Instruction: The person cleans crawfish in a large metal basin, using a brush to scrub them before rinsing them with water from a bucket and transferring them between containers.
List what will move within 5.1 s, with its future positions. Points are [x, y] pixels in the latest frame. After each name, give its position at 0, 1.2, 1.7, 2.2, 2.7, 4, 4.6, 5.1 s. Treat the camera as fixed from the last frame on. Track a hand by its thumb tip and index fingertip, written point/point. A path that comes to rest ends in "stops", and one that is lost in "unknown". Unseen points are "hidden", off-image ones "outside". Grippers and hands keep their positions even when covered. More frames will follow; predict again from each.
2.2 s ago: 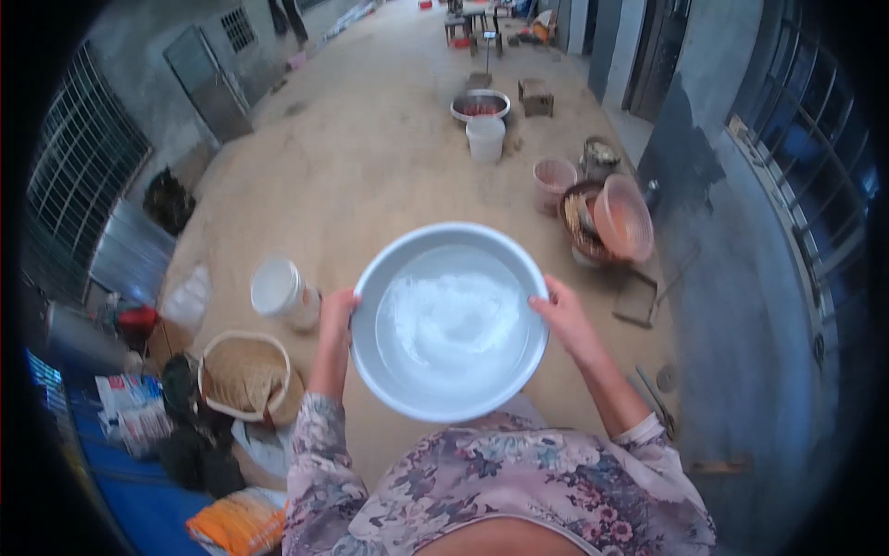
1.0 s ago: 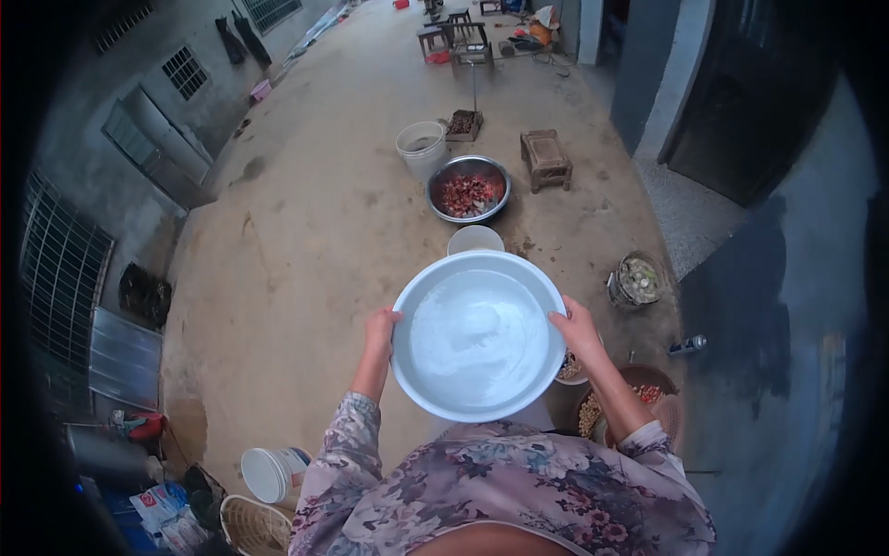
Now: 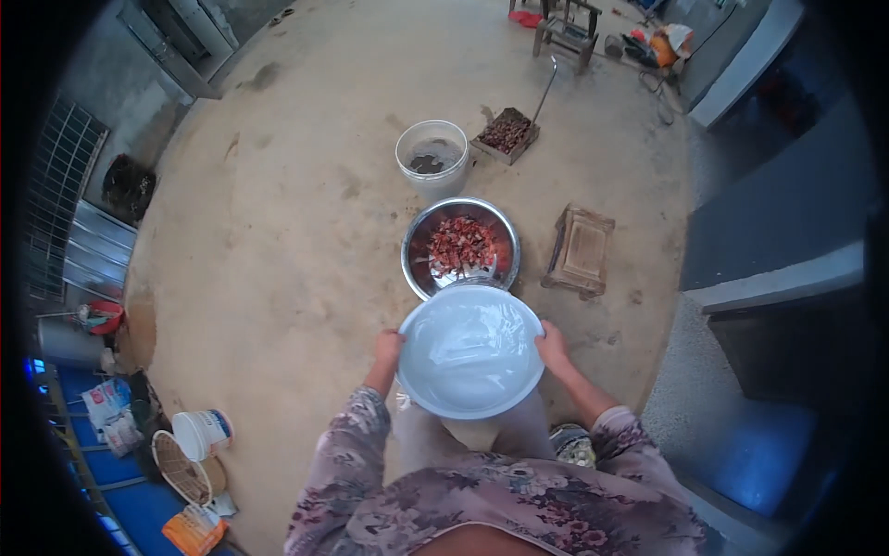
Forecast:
light blue plastic basin: [471, 350] [462, 284] [451, 356] [437, 446] [436, 380] [392, 389] [421, 364] [421, 364]
left hand: [403, 341]/[404, 337] [385, 283]/[388, 289] [386, 396]/[386, 391] [448, 490]/[449, 488] [415, 436]/[403, 435] [415, 406]/[413, 403] [496, 336]/[496, 335] [512, 264]/[510, 262]
right hand: [539, 338]/[539, 324] [520, 246]/[525, 247] [506, 297]/[500, 283] [600, 270]/[600, 273] [625, 258]/[620, 258] [575, 184]/[566, 185] [540, 158]/[538, 162] [510, 249]/[506, 252]

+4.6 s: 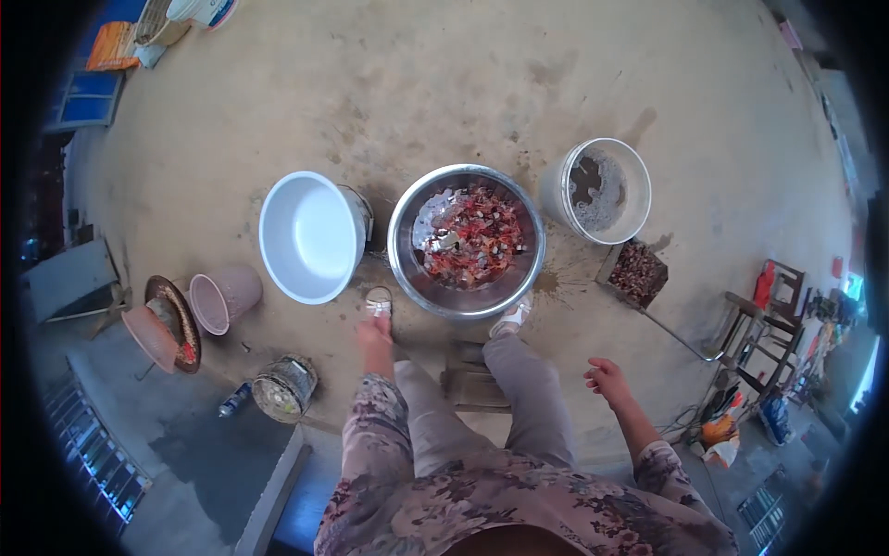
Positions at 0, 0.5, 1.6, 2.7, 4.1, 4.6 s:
left hand: [368, 318]/[371, 315] [462, 318]/[466, 313] [415, 299]/[419, 293] [316, 267]/[325, 260] [358, 251]/[363, 245] [395, 286]/[400, 278]
right hand: [592, 370]/[589, 361] [477, 320]/[475, 313] [461, 317]/[445, 299] [477, 303]/[467, 287] [640, 345]/[647, 329] [751, 369]/[756, 359]

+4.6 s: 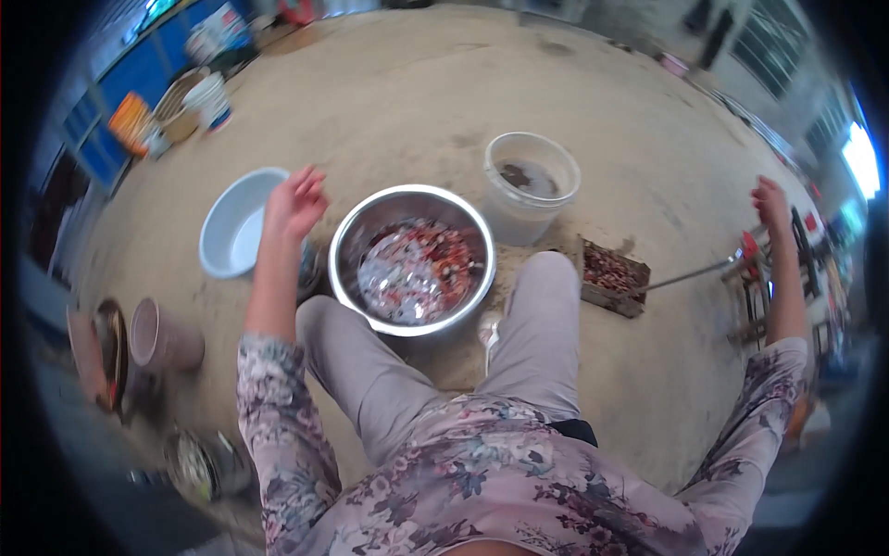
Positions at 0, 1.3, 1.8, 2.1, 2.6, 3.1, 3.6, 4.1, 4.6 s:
left hand: [308, 170]/[315, 169] [390, 307]/[389, 303] [409, 302]/[404, 270] [399, 288]/[394, 264] [392, 297]/[389, 300] [396, 293]/[393, 270] [394, 299]/[389, 294] [407, 294]/[396, 269] [398, 301]/[391, 288]
right hand: [764, 186]/[760, 179] [418, 279]/[411, 267] [430, 281]/[419, 258] [429, 295]/[412, 279] [428, 276]/[421, 257] [420, 286]/[412, 267] [431, 296]/[412, 276] [422, 289]/[411, 267] [433, 290]/[418, 271]

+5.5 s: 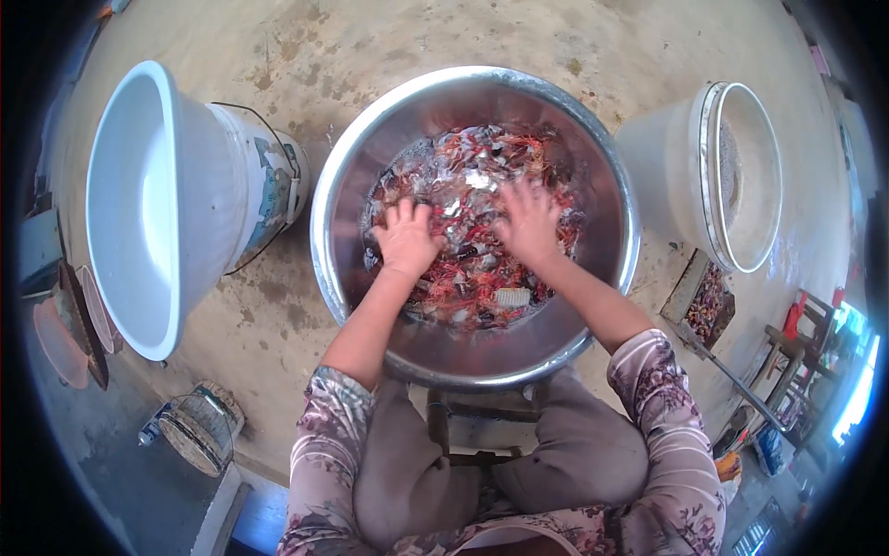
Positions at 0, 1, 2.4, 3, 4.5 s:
yellow and red scrub brush: [511, 296] hidden [522, 308] [507, 266] [478, 217]
left hand: [442, 240]/[429, 211] [477, 282]/[473, 224] [427, 258]/[414, 225] [485, 299]/[479, 287] [438, 223]/[455, 223]
right hand: [499, 230]/[500, 196] [500, 280]/[484, 254] [540, 323]/[548, 288] [511, 309]/[528, 269] [486, 242]/[483, 230]

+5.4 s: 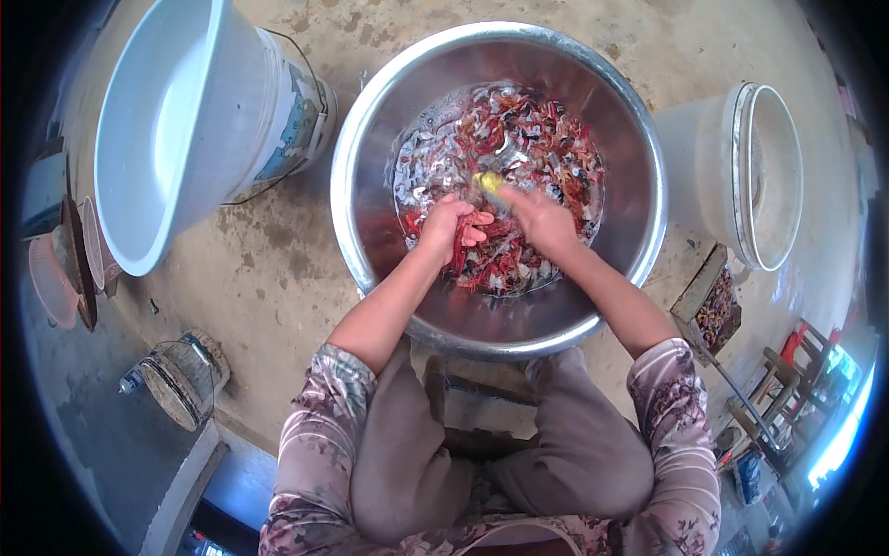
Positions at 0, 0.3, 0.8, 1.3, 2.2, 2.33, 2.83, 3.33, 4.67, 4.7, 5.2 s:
yellow and red scrub brush: [495, 190] [480, 217] [475, 222] [484, 220] [492, 216] [481, 213] [513, 200] [502, 199] [487, 230] [483, 237] [522, 201]
left hand: [465, 208]/[474, 203] [463, 206]/[474, 202] [472, 221]/[475, 218] [471, 217]/[480, 220] [465, 208]/[478, 220] [470, 212]/[482, 228] [470, 208]/[478, 219] [480, 218]/[487, 225] [473, 230]/[481, 207] [471, 230]/[479, 206] [480, 209]/[479, 209]
right hand: [521, 208]/[512, 189] [502, 236]/[492, 210] [495, 241]/[489, 218] [502, 240]/[493, 217] [511, 234]/[505, 212] [501, 227]/[495, 207] [523, 219]/[520, 200] [497, 225]/[508, 193] [506, 252]/[502, 232] [508, 251]/[504, 231] [529, 221]/[529, 208]

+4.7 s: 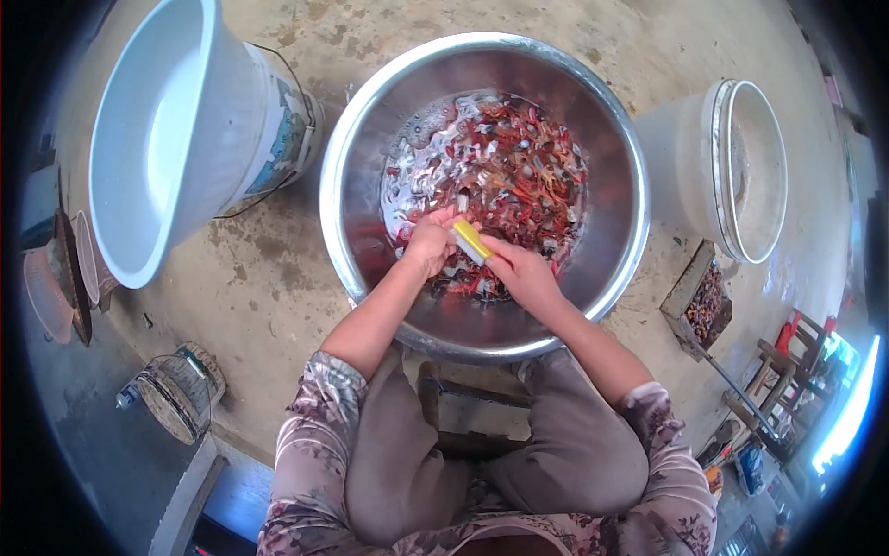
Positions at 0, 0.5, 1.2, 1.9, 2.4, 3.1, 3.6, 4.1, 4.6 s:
yellow and red scrub brush: [472, 242] [510, 205] [477, 222] [506, 194] [518, 192] [474, 223] [471, 227] [501, 213] [464, 220]
red crawfish: [453, 246] [465, 234] [451, 240] [489, 231] [473, 234] [457, 239] [462, 244] [476, 228] [460, 241]
left hand: [460, 235]/[467, 211] [469, 214]/[468, 214] [453, 218]/[457, 215] [492, 243]/[480, 214] [473, 225]/[477, 212] [465, 227]/[469, 212] [465, 229]/[474, 218] [465, 225]/[466, 214] [457, 227]/[455, 210]
right hand: [497, 255]/[493, 235] [517, 225]/[517, 211] [498, 238]/[497, 218] [504, 225]/[512, 199] [518, 218]/[527, 192] [495, 242]/[492, 218] [495, 245]/[490, 222] [507, 237]/[510, 215] [487, 252]/[478, 222]

